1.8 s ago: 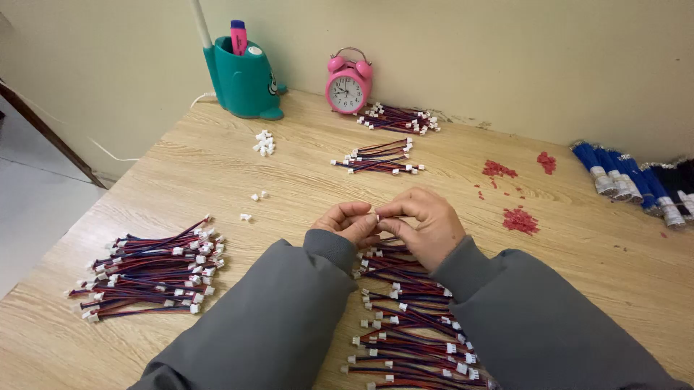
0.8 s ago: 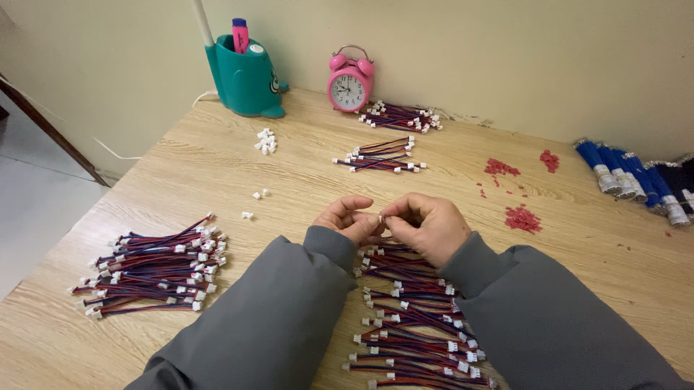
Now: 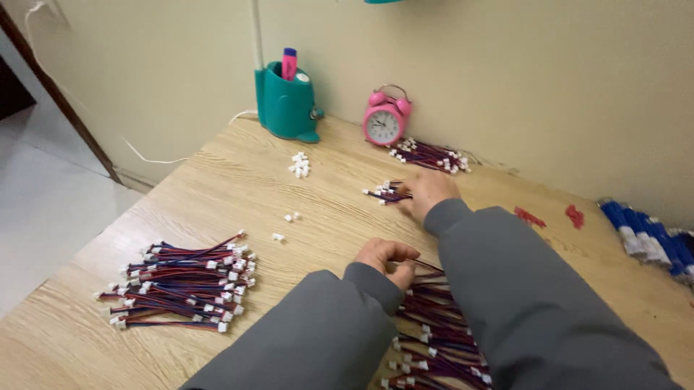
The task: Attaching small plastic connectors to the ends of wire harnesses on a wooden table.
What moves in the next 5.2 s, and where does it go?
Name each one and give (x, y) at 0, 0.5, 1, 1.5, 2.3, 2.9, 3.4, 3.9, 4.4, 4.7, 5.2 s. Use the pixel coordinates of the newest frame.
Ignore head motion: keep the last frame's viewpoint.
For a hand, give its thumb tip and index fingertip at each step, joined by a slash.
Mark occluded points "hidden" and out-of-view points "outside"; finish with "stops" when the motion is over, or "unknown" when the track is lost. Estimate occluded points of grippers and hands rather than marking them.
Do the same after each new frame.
red and blue wire harness with white connectors: (429, 266) (423, 263) (423, 263) (423, 263) (423, 263) (423, 263) (423, 263) (423, 264) (430, 274) (430, 258) (431, 289)
red and blue wire harness with white connectors: (399, 196) (408, 240) (425, 246) (430, 250) (431, 251) (432, 251) (395, 215) (404, 217) stops
left hand: (413, 267)/(418, 257) (387, 239)/(389, 233) (385, 240)/(387, 235) (392, 242)/(395, 238) (392, 240)/(395, 238) (392, 241)/(395, 237) (365, 222)/(365, 220) (367, 223)/(369, 218) stops
right hand: (401, 204)/(402, 193) (408, 242)/(415, 237) (516, 238)/(517, 233) (511, 232)/(511, 237) (506, 223)/(510, 227) (506, 222)/(511, 224) (461, 235)/(459, 224) (434, 274)/(441, 268) (454, 276)/(457, 269) (454, 267)/(463, 265) (449, 312)/(459, 303)

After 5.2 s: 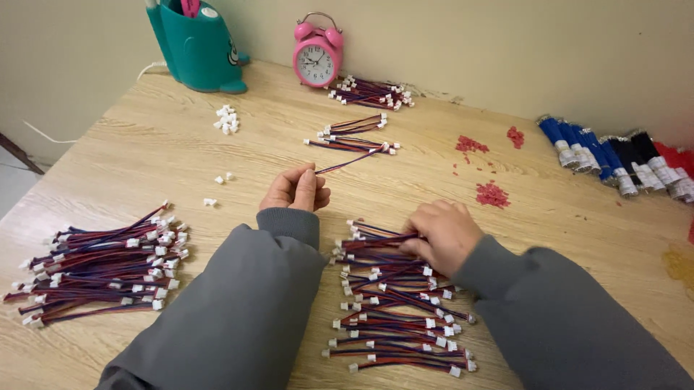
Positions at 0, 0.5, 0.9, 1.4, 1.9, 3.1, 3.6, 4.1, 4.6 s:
red and blue wire harness with white connectors: (349, 163) (349, 163) (354, 164) (359, 170) (360, 188) (372, 189) (368, 195) (372, 195) (380, 236)
left hand: (309, 173)/(312, 167) (311, 172)/(314, 167) (314, 174)/(317, 169) (319, 176)/(319, 171) (332, 181)/(330, 175) (349, 191)/(341, 183) (345, 193)/(336, 183) (352, 194)/(346, 183) (354, 205)/(359, 198)
right hand: (401, 248)/(411, 238) (411, 237)/(415, 232) (361, 217)/(365, 214) (368, 210)/(378, 205) (384, 204)/(377, 184) (364, 194)/(364, 186) (356, 197)/(354, 191) (365, 200)/(357, 190) (365, 156)/(370, 147)

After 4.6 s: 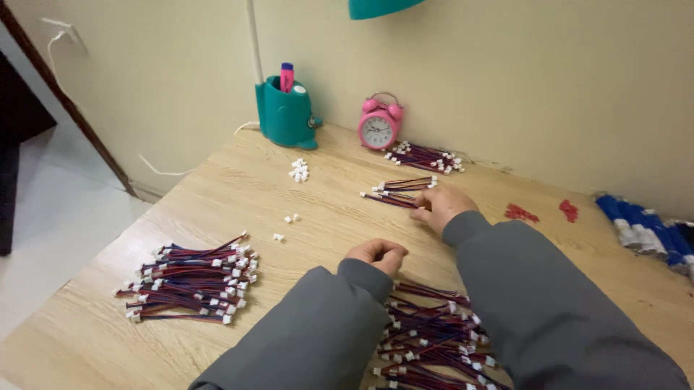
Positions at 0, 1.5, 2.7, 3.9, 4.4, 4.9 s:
red and blue wire harness with white connectors: (399, 203) (407, 251) (420, 258) (399, 244) stops
left hand: (400, 256)/(405, 251) (384, 230)/(382, 228) (394, 241)/(392, 239) stops
right hand: (415, 213)/(419, 205) (438, 255)/(443, 257) (503, 238)/(506, 236) (419, 245)/(412, 237) (409, 247)/(409, 237) (410, 250)/(409, 237)

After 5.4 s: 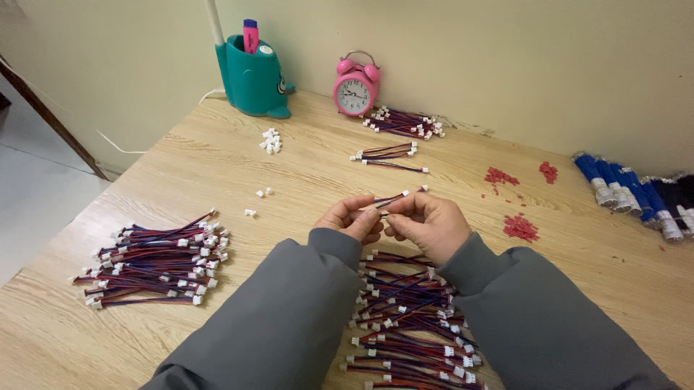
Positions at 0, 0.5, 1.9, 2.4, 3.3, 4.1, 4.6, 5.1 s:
red and blue wire harness with white connectors: (384, 214) (382, 214) (386, 218) (386, 218) (387, 218) (374, 180) stops
left hand: (375, 212)/(370, 200) (371, 209)/(366, 202) (373, 213)/(367, 199) (372, 213)/(365, 200) (369, 212)/(366, 200) (332, 190)/(328, 183) (330, 189)/(327, 183) (337, 189)/(334, 184)
right hand: (388, 221)/(389, 210) (391, 219)/(390, 207) (379, 222)/(381, 210) (378, 219)/(376, 211) (382, 218)/(382, 211) (380, 258)/(383, 240) (377, 256)/(386, 253) (351, 235)/(357, 229)

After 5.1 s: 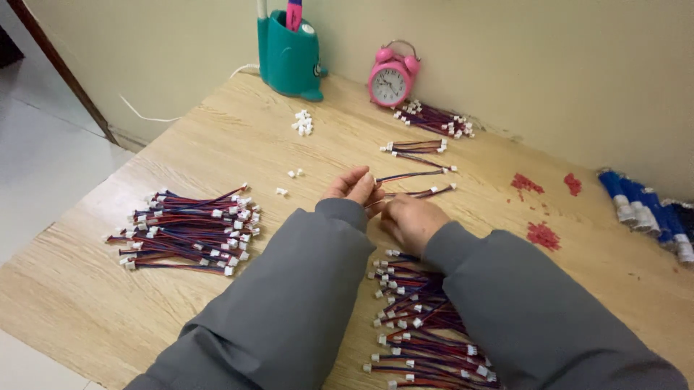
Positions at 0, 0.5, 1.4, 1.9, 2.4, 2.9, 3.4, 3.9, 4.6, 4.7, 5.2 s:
red and blue wire harness with white connectors: (410, 174) (410, 203) (413, 208) (421, 211) (422, 211) (423, 213) (425, 217) (424, 250) stops
red and blue wire harness with white connectors: (428, 193) (428, 193) (428, 193) (428, 193) (428, 193) (428, 193) (428, 193) (423, 197) (422, 207) (411, 211) (420, 221)
left hand: (370, 178)/(365, 172) (390, 189)/(391, 192) (396, 201)/(393, 194) (402, 206)/(395, 194) (402, 205)/(396, 192) (404, 207)/(396, 190) (406, 206)/(402, 191) (386, 218)/(392, 202) (388, 211)/(390, 202) (390, 212)/(384, 197) (391, 213)/(393, 208)
right hand: (379, 224)/(384, 218) (431, 211)/(422, 203) (420, 217)/(416, 202) (419, 214)/(414, 207) (416, 211)/(419, 204) (420, 214)/(419, 206) (420, 216)/(415, 206) (417, 204)/(416, 189) (420, 210)/(426, 208) (418, 214)/(425, 211) (507, 195)/(509, 193)

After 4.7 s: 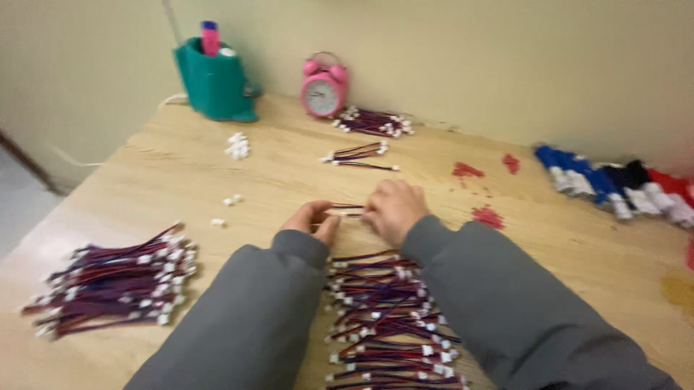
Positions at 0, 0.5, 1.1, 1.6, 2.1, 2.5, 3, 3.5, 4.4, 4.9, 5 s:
red and blue wire harness with white connectors: (358, 216) (368, 223) (369, 224) (370, 224) (371, 224) (365, 222) (348, 217) (350, 214) (354, 219) stops
left hand: (337, 220)/(330, 206) (339, 220)/(340, 215) (335, 221)/(337, 217) (339, 221)/(340, 217) (341, 222)/(342, 217) (343, 219)/(343, 214) (339, 213)/(340, 207) (338, 211)/(333, 200) (339, 215)/(332, 199) (345, 213)/(337, 195) (344, 215)/(338, 195)
right hand: (365, 217)/(371, 212) (448, 183)/(450, 181) (461, 183)/(459, 184) (452, 192)/(455, 194) (433, 188)/(440, 183) (377, 200)/(374, 198) (350, 220)/(350, 210) (351, 213)/(350, 206) (341, 218)/(348, 214) (353, 221)/(350, 211) (352, 223)/(349, 213)

